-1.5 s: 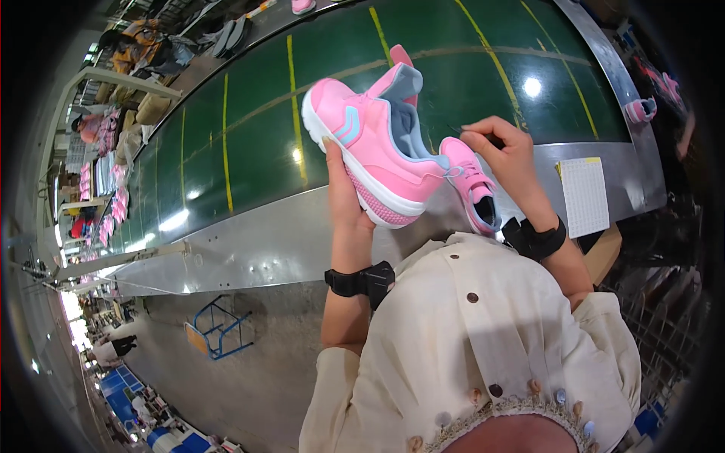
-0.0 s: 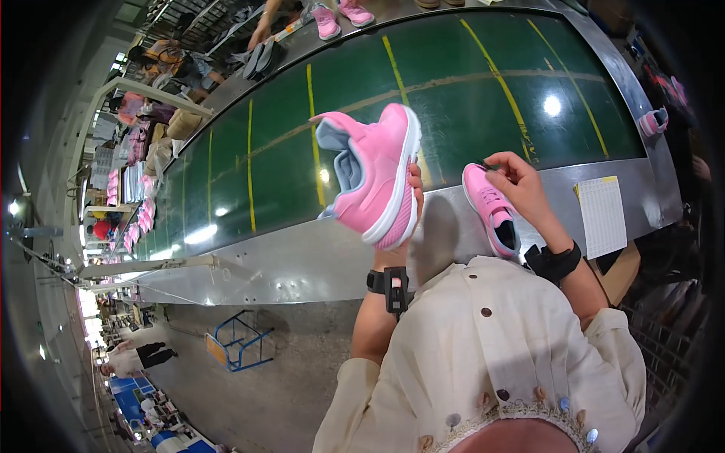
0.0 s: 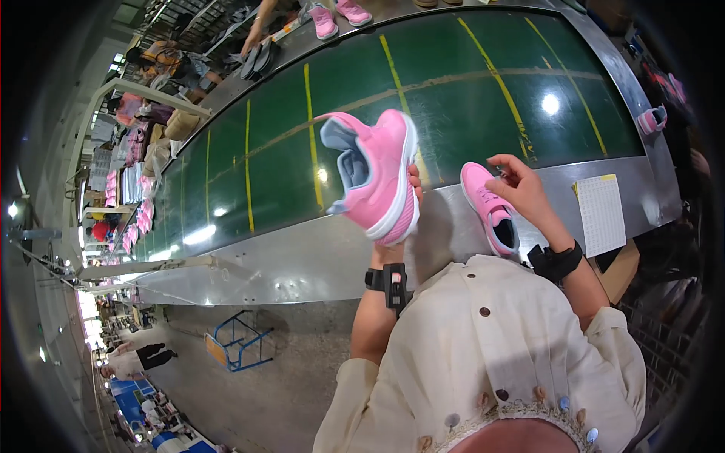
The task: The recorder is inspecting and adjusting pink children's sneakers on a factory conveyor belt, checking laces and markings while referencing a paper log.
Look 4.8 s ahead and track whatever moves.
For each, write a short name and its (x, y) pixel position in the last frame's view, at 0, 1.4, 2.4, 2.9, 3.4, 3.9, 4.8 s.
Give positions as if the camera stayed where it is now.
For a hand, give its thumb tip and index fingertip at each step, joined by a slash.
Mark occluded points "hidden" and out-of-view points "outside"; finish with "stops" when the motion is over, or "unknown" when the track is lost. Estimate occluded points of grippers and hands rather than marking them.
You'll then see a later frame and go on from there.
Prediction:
pink children's sneaker: (374, 176) (394, 193) (427, 182) (440, 201) (443, 197) (439, 160) (421, 56)
pink children's sneaker: (489, 207) (489, 207) (489, 207) (489, 207) (403, 221) (462, 190) (453, 48)
small black thread snips: (498, 172) (503, 183) (496, 154) (461, 240) (445, 248) (459, 185) (472, 88)
left hand: (368, 185)/(404, 164) (377, 185)/(420, 165) (417, 178)/(440, 172) (413, 245)/(423, 242) (420, 252)/(413, 244) (391, 238)/(396, 238) (431, 212)/(433, 216)
right hand: (490, 187)/(493, 169) (494, 172)/(479, 182) (487, 162)/(475, 163) (455, 254)/(453, 239) (451, 263)/(436, 242) (448, 154)/(448, 165) (463, 89)/(457, 97)

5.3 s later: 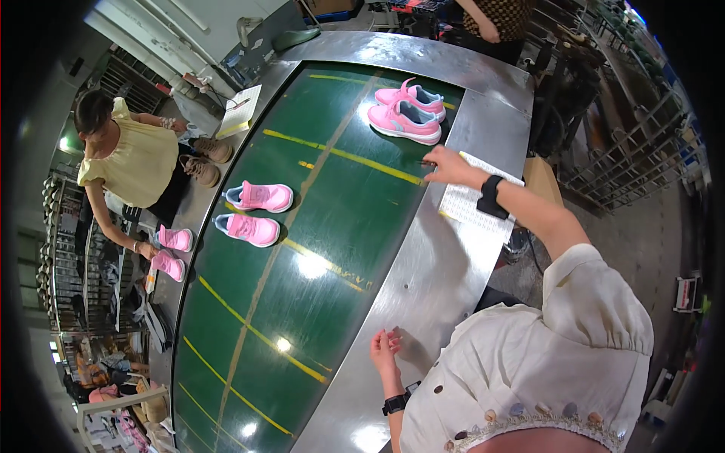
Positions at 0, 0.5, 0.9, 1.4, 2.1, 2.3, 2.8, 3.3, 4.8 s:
pink children's sneaker: (404, 122) (401, 127) (372, 162) (357, 348) (354, 431) (346, 429) (334, 419) (344, 384) (371, 373)
pink children's sneaker: (411, 100) (406, 104) (394, 144) (397, 285) (397, 285) (401, 268) (378, 288) (369, 306) (387, 313)
small black thread snips: (428, 163) hidden hidden hidden hidden hidden hidden hidden (410, 298)
left hand: (383, 333)/(385, 331) (419, 296)/(417, 298) (373, 236)/(378, 237) (365, 366)/(359, 347) (352, 413)/(363, 379) (345, 412)/(355, 377) (343, 395)/(340, 368) (348, 381)/(351, 357) (333, 334)/(335, 331)
right hand: (428, 180)/(425, 164) (440, 142)/(425, 129) (411, 169)/(413, 156) (436, 299)/(423, 298) (390, 240)/(386, 237) (421, 238)/(405, 237) (399, 282)/(384, 281) (391, 307)/(376, 300) (412, 304)/(399, 301)

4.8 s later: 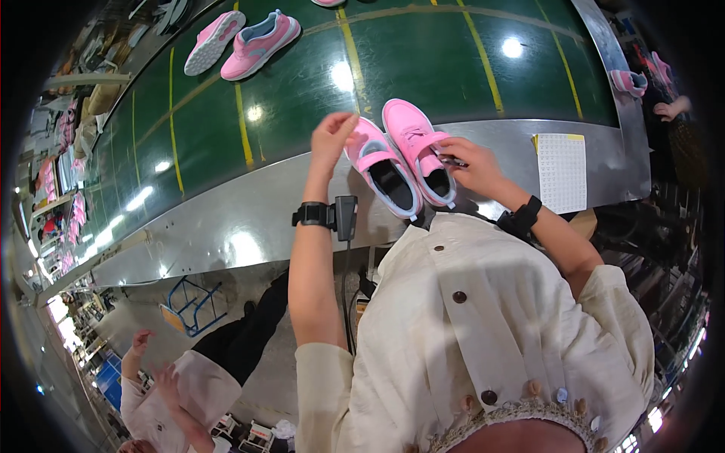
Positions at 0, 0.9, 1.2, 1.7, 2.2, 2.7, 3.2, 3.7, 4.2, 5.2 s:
pink children's sneaker: (419, 149) (419, 155) (413, 156) (422, 159) (432, 160) (433, 158) (436, 157) (439, 156) stops
small black thread snips: (452, 161) (444, 157) (442, 158) (449, 154) (457, 149) (441, 131) (444, 117) (454, 127) (452, 156) (462, 158)
left hand: (356, 115)/(355, 116) (419, 145)/(409, 131) (409, 128)/(401, 131) (405, 123)/(398, 126) (422, 134)/(409, 131) (428, 162)/(415, 151) (427, 160)/(421, 162) (431, 171)/(429, 166) (436, 171)/(435, 162) (441, 175)/(437, 167)
right hand: (447, 167)/(442, 151) (435, 169)/(436, 152) (436, 173)/(434, 154) (437, 168)/(440, 144) (439, 158)/(444, 138) (427, 146)/(435, 132) (430, 134)/(438, 125) (440, 133)/(444, 125) (456, 165)/(451, 151) (471, 164)/(468, 153)

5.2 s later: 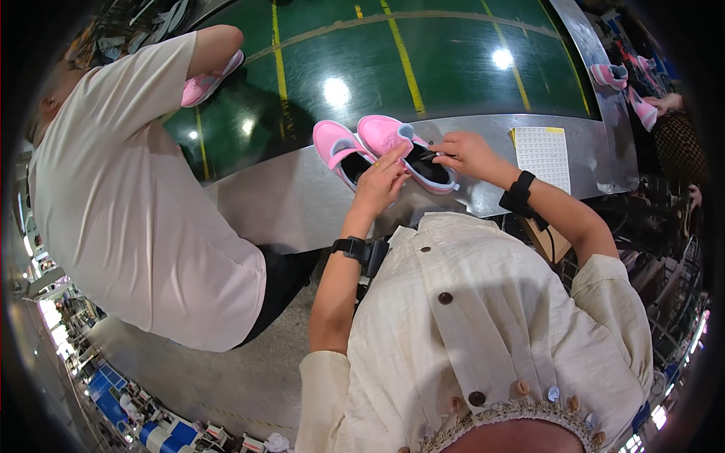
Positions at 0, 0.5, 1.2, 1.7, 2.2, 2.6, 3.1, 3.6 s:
pink children's sneaker: (408, 153) (412, 153) (471, 164) (473, 166) (467, 157) (474, 159) (479, 156) (491, 146)
small black thread snips: (428, 156) (437, 157) (471, 103) (474, 101) (461, 100) (468, 98) (469, 93) (532, 94)
left hand: (406, 174)/(402, 166) (406, 144)/(399, 144) (440, 63)/(430, 85) (454, 65)/(443, 86) (443, 63)/(438, 81) (440, 68)/(452, 77) (445, 67)/(455, 76) (443, 64)/(458, 69)
right hand: (439, 162)/(435, 151) (436, 165)/(438, 152) (470, 126)/(476, 90) (478, 115)/(489, 96) (465, 112)/(472, 92) (470, 115)/(476, 91) (474, 102)/(480, 87) (512, 106)/(514, 89)

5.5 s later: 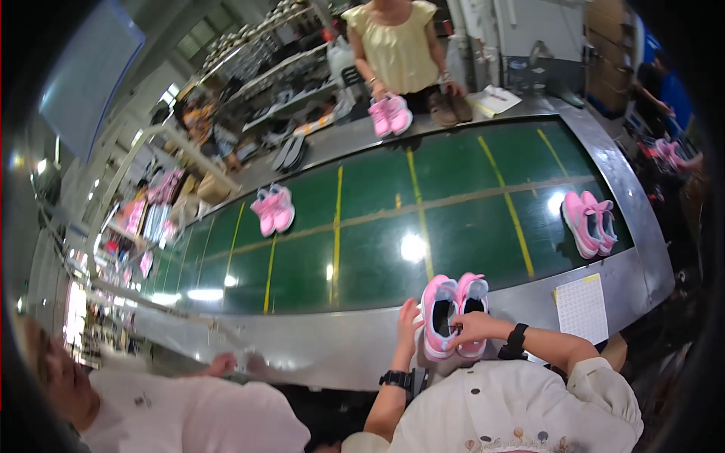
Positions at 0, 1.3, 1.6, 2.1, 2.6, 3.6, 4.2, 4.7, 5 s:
pink children's sneaker: (438, 315) (477, 155) (477, 155) (477, 155) hidden hidden hidden hidden hidden
pink children's sneaker: (471, 311) (458, 168) (458, 168) (458, 168) hidden hidden hidden hidden hidden
pink children's sneaker: (580, 224) (580, 224) (574, 221) (560, 232) (445, 297) (428, 345) (424, 342) (295, 380) (295, 380)
pink children's sneaker: (600, 222) (600, 222) (600, 222) (580, 220) (477, 280) (441, 307) (452, 306) (462, 316) (461, 325)
small black thread snips: (455, 328) hidden hidden hidden hidden (452, 341) (478, 325) (489, 320) (495, 316)
left hand: (414, 305)/(414, 300) (442, 340)/(438, 346) (438, 341)/(437, 343) (443, 351)/(440, 351) (451, 313)/(426, 298) (410, 295)/(410, 302) (420, 317)/(415, 298) (445, 274)/(444, 279) (452, 265)/(451, 275)
right hand: (450, 349)/(456, 331) (563, 230)/(569, 218) (572, 252)/(575, 235) (574, 262)/(579, 245) (470, 329)/(475, 314) (439, 359)/(445, 345) (466, 333)/(472, 327) (475, 322)/(476, 303) (488, 324)/(486, 308)

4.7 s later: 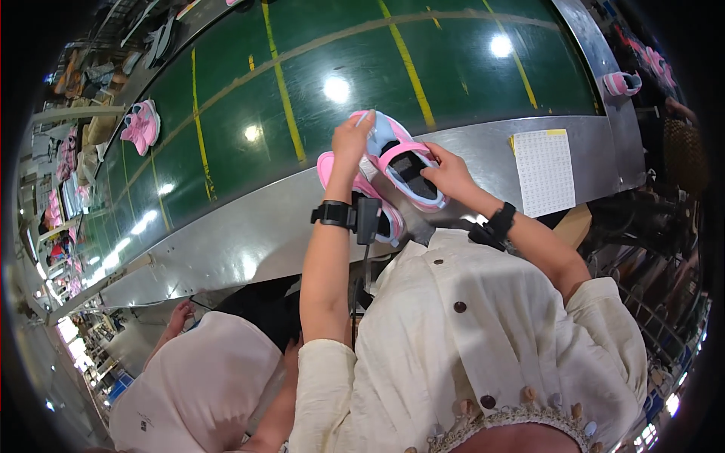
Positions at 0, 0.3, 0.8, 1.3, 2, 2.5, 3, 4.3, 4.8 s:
pink children's sneaker: (368, 202) (368, 202) (368, 202) (368, 202) (368, 202) (368, 202) (368, 202) (209, 352) (228, 315)
pink children's sneaker: (406, 164) (408, 181) (422, 190) (431, 188) (418, 191) (422, 189) (413, 178) (316, 268) (316, 268)
small black thread snips: (444, 172) (454, 168) (438, 198) (433, 172) (406, 199) (464, 134) hidden (234, 222) (276, 180)
left hand: (374, 113)/(374, 119) (381, 101)/(382, 115) (411, 109)/(403, 123) (419, 109)/(411, 120) (402, 113)/(396, 121) (407, 113)/(393, 122) (350, 117)/(347, 119) (253, 275)/(257, 277) (279, 316)/(299, 301)
right hand: (424, 171)/(422, 146) (446, 181)/(439, 157) (444, 208)/(435, 185) (446, 183)/(440, 170) (413, 199)/(404, 187) (446, 150)/(442, 117) (438, 163)/(426, 139) (235, 251)/(250, 229) (270, 209)/(282, 196)

